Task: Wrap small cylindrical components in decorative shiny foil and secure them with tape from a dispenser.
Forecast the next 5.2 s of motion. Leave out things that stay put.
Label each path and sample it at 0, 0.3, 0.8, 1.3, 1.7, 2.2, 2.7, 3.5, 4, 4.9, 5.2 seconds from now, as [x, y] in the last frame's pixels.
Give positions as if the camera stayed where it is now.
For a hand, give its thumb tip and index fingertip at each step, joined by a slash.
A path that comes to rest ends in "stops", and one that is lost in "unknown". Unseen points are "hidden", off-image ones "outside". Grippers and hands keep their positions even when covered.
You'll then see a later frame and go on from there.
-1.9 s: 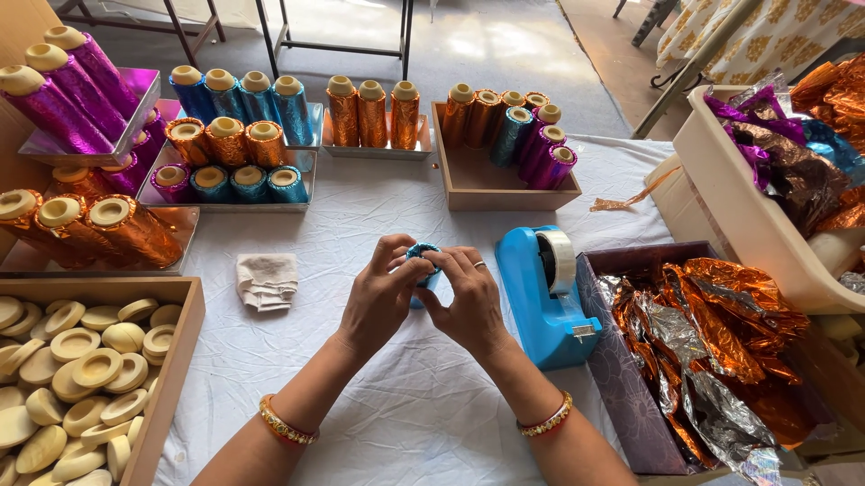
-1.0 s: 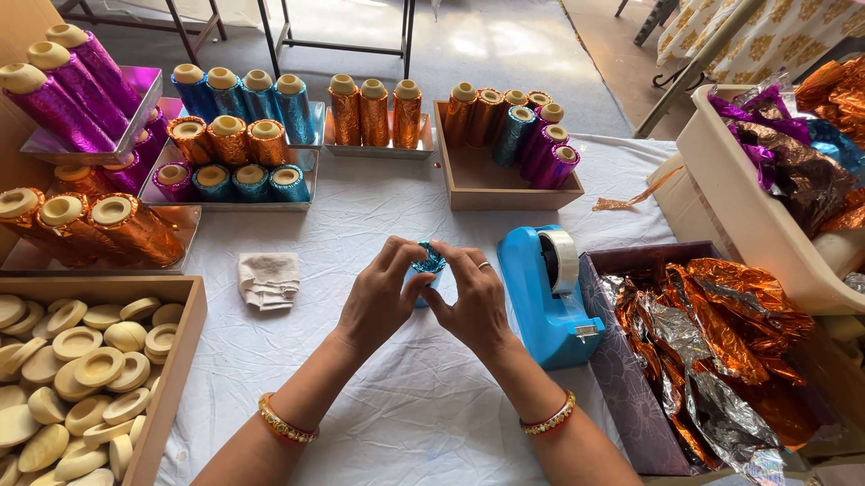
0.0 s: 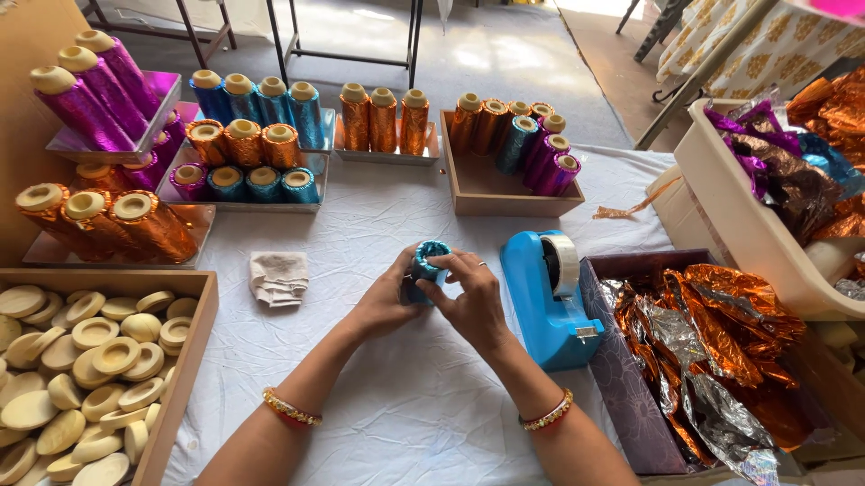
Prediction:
blue foil-wrapped cylinder: [426, 270] [423, 205] [410, 200] stops
small round wooden cap: hidden hidden hidden hidden hidden [289, 259] [390, 271] hidden hidden hidden hidden
left hand: [428, 314]/[427, 249] [381, 271]/[366, 214] [377, 271]/[366, 224] [271, 238]/[280, 233] [151, 336]/[125, 313] [314, 265]/[276, 238] [301, 267]/[291, 238] [312, 266]/[300, 249] stops
right hand: [419, 281]/[432, 259] [413, 210]/[444, 169] [410, 213]/[443, 159] [386, 293]/[381, 256] [380, 290]/[376, 255] [368, 294]/[366, 239] [391, 283]/[381, 253] [357, 297]/[362, 293] [357, 299]/[362, 297] [362, 293]/[366, 290] [362, 281]/[364, 278]

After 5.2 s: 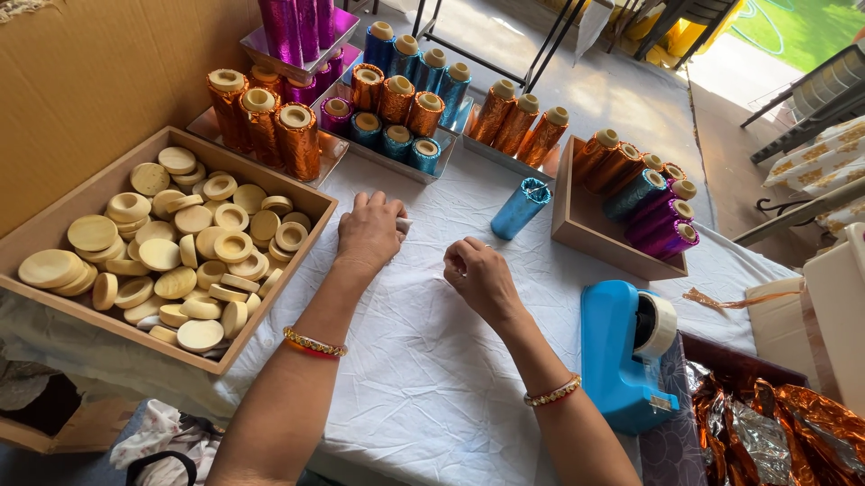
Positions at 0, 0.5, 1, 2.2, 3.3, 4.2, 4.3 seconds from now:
left hand: [403, 236]/[401, 214] [411, 325]/[419, 306] [412, 331]/[423, 307] [500, 345]/[502, 352] [621, 429]/[616, 439] [480, 234]/[486, 227] [480, 233]/[486, 226]
right hand: [448, 265]/[451, 263] [440, 283]/[440, 280] [439, 276]/[446, 274] [511, 363]/[514, 345] outside outside outside

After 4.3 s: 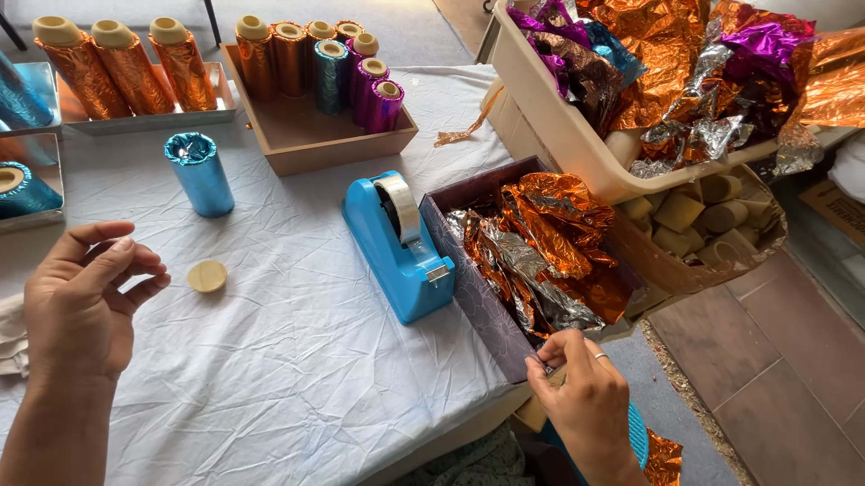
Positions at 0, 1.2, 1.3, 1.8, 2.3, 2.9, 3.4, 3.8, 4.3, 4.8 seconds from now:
small round wooden cap: [205, 275] [173, 231] hidden hidden hidden hidden hidden [131, 267] [117, 285] hidden
small off-white cloth: [12, 335] hidden hidden [109, 256] [111, 250] [122, 241] [142, 246] [104, 264] [86, 266] [98, 255]
left hand: [126, 243]/[127, 230] [174, 246]/[168, 213] [154, 239]/[157, 215] [71, 248]/[124, 228] [107, 246]/[130, 231] [122, 238]/[137, 217] [145, 247]/[149, 222] [97, 251]/[144, 224] [76, 250]/[119, 219] [97, 246]/[126, 221]
right hand: [530, 362]/[548, 356] [166, 244]/[163, 242] [160, 250]/[160, 254] [131, 290]/[95, 271] [158, 277]/[127, 248] [157, 271]/[135, 246] [165, 251]/[137, 222] [145, 285]/[113, 252] [139, 301]/[102, 270] [159, 285]/[123, 259]

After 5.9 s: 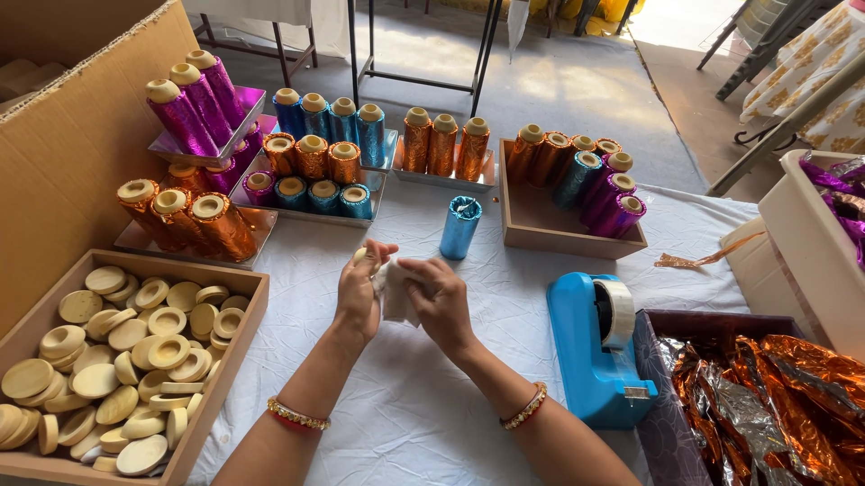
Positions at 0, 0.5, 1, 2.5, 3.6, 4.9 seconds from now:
small round wooden cap: [361, 255] [380, 254] [400, 253] [403, 269] [393, 277] [387, 275]
small off-white cloth: [395, 292] [406, 272] [412, 282] [404, 273] [402, 285] [397, 280]
left hand: [366, 241]/[389, 249] [381, 260]/[406, 259] [400, 257]/[398, 240] [385, 244]/[409, 260] [382, 254]/[388, 215] [377, 255]/[373, 221]
right hand: [409, 286]/[399, 250] [408, 277]/[399, 257] [414, 270]/[412, 250] [409, 282]/[405, 276] [395, 291]/[402, 282] [392, 300]/[391, 294]

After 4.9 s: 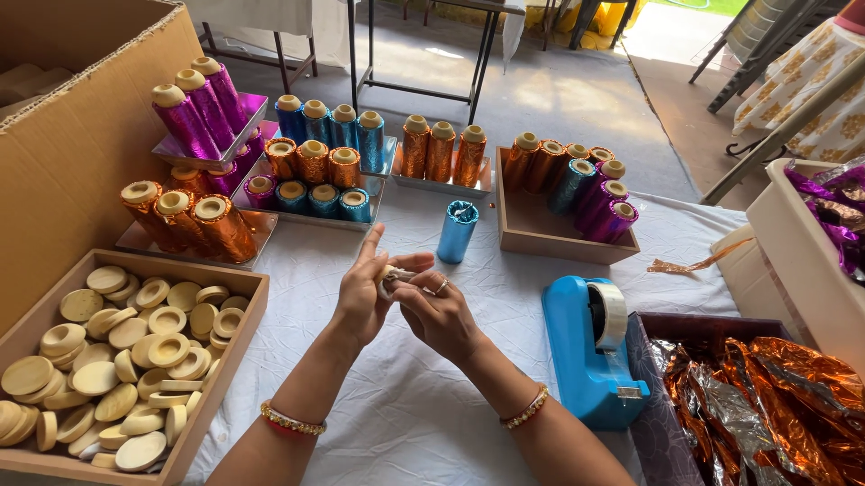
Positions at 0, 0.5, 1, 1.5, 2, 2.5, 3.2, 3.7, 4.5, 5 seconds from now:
small round wooden cap: [387, 277] [383, 271] [378, 277] [389, 276] [368, 269] [393, 271] [415, 262] [408, 257] [395, 263] [383, 267]
small off-white cloth: [396, 281] [402, 292] [397, 310] [394, 276] [405, 284] [404, 288] [424, 281] [421, 250] [400, 263] [387, 272]
left hand: [377, 257]/[373, 224] [371, 264]/[392, 220] [371, 260]/[375, 214] [378, 248]/[401, 236] [368, 255]/[366, 210] [387, 262]/[383, 219] [412, 257]/[413, 257] [395, 249]/[410, 231] [377, 246]/[408, 244] [367, 250]/[381, 228]
right hand: [392, 300]/[390, 294] [395, 291]/[400, 282] [395, 289]/[401, 277] [392, 295]/[389, 292] [407, 272]/[409, 260] [401, 278]/[400, 250] [427, 263]/[421, 244] [439, 250]/[437, 239] [398, 284]/[393, 266] [393, 289]/[382, 270]

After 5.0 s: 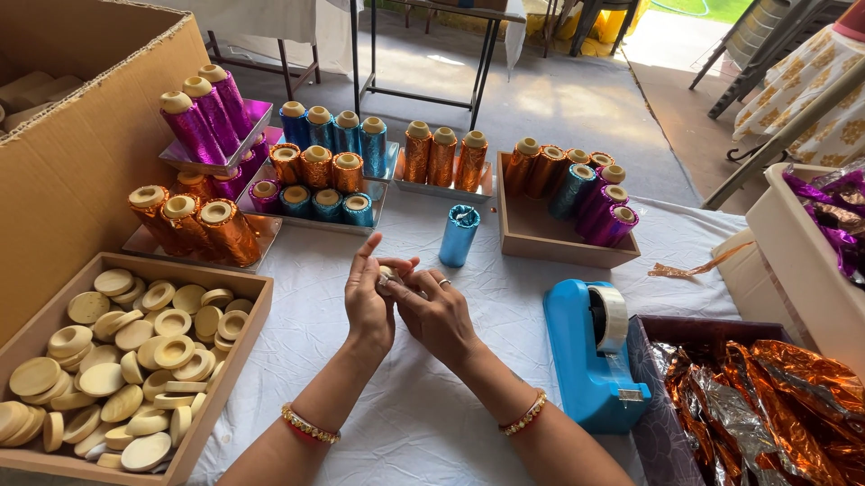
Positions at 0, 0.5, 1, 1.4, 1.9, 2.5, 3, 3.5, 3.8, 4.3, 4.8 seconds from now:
small round wooden cap: [385, 275] [392, 275] [390, 276] [389, 283] [393, 274] [388, 278] [392, 275] [398, 260] [402, 265] stops
small off-white cloth: [389, 281] [401, 305] [411, 328] [399, 310] [397, 272] [403, 301] [408, 324] [409, 270] [416, 275] [425, 286] [423, 283]
left hand: [369, 259]/[383, 237] [377, 266]/[389, 230] [385, 263]/[405, 232] [390, 259]/[393, 219] [382, 249]/[412, 246] [383, 258]/[385, 233] [386, 252]/[407, 250] [397, 257]/[405, 240] [408, 265]/[403, 243] [412, 272]/[413, 257] [405, 269]/[410, 255]
right hand: [395, 298]/[384, 279] [402, 294]/[395, 280] [405, 289]/[394, 279] [396, 302]/[388, 293] [404, 291]/[394, 277] [402, 294]/[392, 282] [403, 283]/[393, 275] [423, 263]/[416, 246] [415, 275]/[410, 255] [423, 274]/[422, 250] [422, 275]/[418, 254]

